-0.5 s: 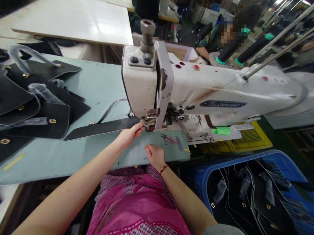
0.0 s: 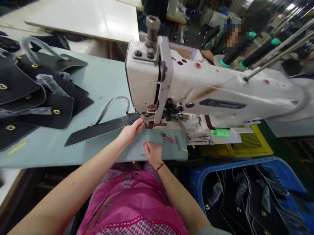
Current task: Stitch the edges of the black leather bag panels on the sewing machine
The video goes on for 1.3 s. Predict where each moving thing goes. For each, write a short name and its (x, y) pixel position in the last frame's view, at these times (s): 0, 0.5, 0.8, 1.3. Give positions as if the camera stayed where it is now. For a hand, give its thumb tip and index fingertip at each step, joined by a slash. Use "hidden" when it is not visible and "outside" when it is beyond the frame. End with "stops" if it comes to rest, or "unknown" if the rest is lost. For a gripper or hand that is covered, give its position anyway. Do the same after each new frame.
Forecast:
black leather bag panel with wrapped handle: (103, 129) (113, 148) (111, 146) (109, 146)
left hand: (144, 119)/(141, 128) (143, 119)/(145, 127) (141, 131)/(143, 136) (140, 120)/(145, 112)
right hand: (145, 144)/(146, 150) (147, 143)/(145, 147) (149, 134)/(144, 132) (138, 122)/(134, 126)

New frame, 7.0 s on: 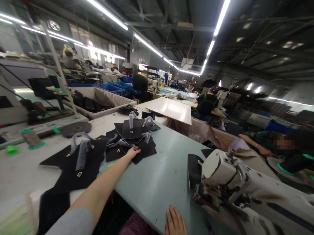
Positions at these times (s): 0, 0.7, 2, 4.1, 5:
black leather bag panel with wrapped handle: (140, 149) (142, 178) (158, 215) (170, 201) (172, 199)
left hand: (140, 149)/(139, 149) (146, 183)/(149, 181) (144, 231)/(142, 203) (162, 225)/(166, 230) (169, 208)/(170, 213)
right hand: (169, 223)/(165, 212) (167, 226)/(167, 211) (165, 221)/(164, 209) (151, 229)/(156, 220) (180, 227)/outside

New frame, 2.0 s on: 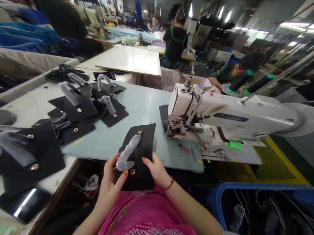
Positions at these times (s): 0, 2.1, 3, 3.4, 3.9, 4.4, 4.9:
black leather bag panel with wrapped handle: (137, 157) (144, 145) (146, 142) (144, 139) (158, 126) stops
left hand: (127, 171)/(120, 157) (142, 161)/(146, 162) (145, 149)/(149, 151) (147, 147)/(146, 148) (161, 128)/(159, 130) (162, 124)/(159, 127) (162, 130)/(160, 132)
right hand: (142, 158)/(142, 152) (124, 170)/(128, 163) (154, 156)/(156, 167) (156, 151)/(157, 164) (169, 133)/(166, 142) (169, 131)/(165, 139) (167, 132)/(164, 140)

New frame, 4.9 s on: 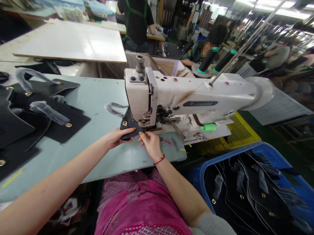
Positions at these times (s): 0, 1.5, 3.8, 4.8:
black leather bag panel with wrapped handle: (130, 124) (126, 119) (117, 136) (117, 136)
pink thread snips: (166, 141) (166, 141) (158, 143) (123, 140)
left hand: (135, 130)/(135, 131) (133, 127)/(133, 130) (101, 102)/(101, 104) unknown
right hand: (140, 131)/(140, 140) (139, 128)/(135, 137) (158, 143)/(157, 139) (126, 143)/(129, 142)

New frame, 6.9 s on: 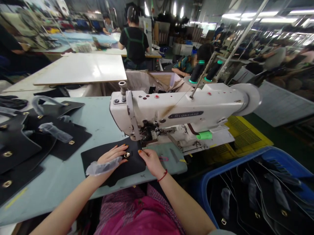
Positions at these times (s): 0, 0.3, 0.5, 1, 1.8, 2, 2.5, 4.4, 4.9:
black leather bag panel with wrapped handle: (115, 160) (113, 161) (112, 160) (108, 152) (105, 159) (105, 160) (105, 160) (110, 148) (109, 150)
left hand: (125, 159)/(125, 154) (126, 160)/(126, 154) (126, 159)/(126, 154) (126, 151)/(127, 147) (124, 147)/(125, 143) (124, 146)/(125, 143) (124, 147)/(125, 143) (126, 137)/(122, 136) (134, 158)/(134, 165)
right hand: (139, 150)/(141, 159) (139, 151)/(144, 160) (139, 150)/(143, 159) (138, 146)/(142, 155) (139, 155)/(140, 164) (138, 155)/(139, 164) (138, 155)/(140, 163) (137, 142)/(137, 153) (137, 141)/(136, 150)

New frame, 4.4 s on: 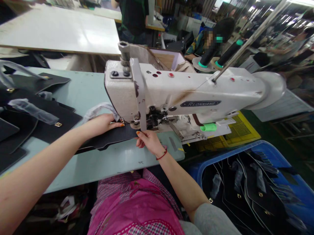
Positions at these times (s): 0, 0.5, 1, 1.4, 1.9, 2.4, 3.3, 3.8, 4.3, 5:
black leather bag panel with wrapped handle: (105, 136) (108, 137) (106, 136) (106, 138) (107, 138) (105, 137) (113, 152) (118, 160) (115, 163) (138, 161)
left hand: (123, 123)/(119, 122) (134, 147)/(133, 153) (134, 131)/(130, 139) (135, 130)/(133, 140) (136, 131)/(131, 139) (137, 128)/(130, 136) unknown
right hand: (136, 130)/(136, 140) (136, 128)/(135, 138) (138, 130)/(135, 138) (138, 131)/(138, 137) (143, 138)/(140, 141) (145, 149)/(142, 151) (146, 150)/(142, 151) (138, 137)/(133, 139) (133, 132)/(134, 142) (136, 131)/(139, 140)

